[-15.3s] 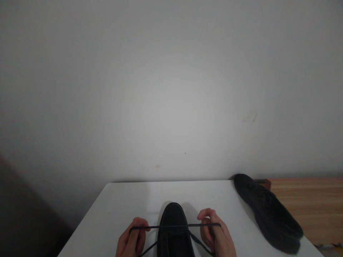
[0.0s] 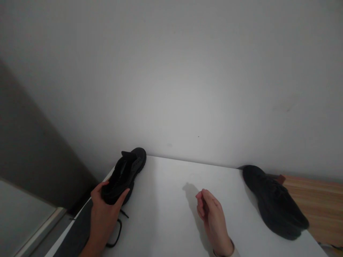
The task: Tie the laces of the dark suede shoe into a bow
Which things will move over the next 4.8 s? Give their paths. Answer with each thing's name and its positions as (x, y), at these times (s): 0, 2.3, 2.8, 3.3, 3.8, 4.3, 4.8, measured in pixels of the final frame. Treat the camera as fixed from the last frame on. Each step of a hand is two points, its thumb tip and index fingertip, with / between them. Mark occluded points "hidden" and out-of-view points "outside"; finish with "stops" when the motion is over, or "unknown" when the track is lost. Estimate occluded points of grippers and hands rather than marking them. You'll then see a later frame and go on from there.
dark suede shoe: (275, 203) hidden (190, 205) (186, 193) (187, 199) (186, 208) (186, 208)
black shoelace: (277, 189) (277, 189) (249, 195) (220, 200) (190, 206) (187, 209) (188, 210)

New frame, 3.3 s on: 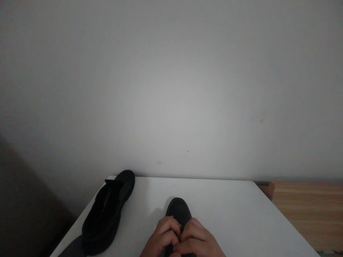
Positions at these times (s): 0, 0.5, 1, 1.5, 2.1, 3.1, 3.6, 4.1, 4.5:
dark suede shoe: (178, 223) (179, 231) (179, 244) stops
black shoelace: (213, 228) (182, 242) (178, 246) (180, 246) (179, 243) (180, 246) (181, 247) (182, 250) (182, 241)
left hand: outside outside (160, 246)/outside (170, 246)/(169, 249) (166, 240)/(164, 244) (167, 245)/(164, 239) (169, 247)/(163, 241) (173, 248)/(167, 245) (175, 244)/(170, 234)
right hand: outside/(172, 256) (192, 252)/(184, 241) (203, 238)/(203, 250) (187, 256)/outside (192, 247)/(198, 248) (201, 240)/(202, 241) (202, 238)/(202, 241) (209, 238)/(205, 248) (197, 243)/(197, 247)

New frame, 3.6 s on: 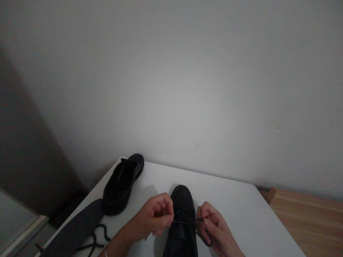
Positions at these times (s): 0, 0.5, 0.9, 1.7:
right hand: (204, 219)/(202, 221) (211, 219)/(205, 227) (199, 222)/(197, 226) (193, 225)/(195, 224)

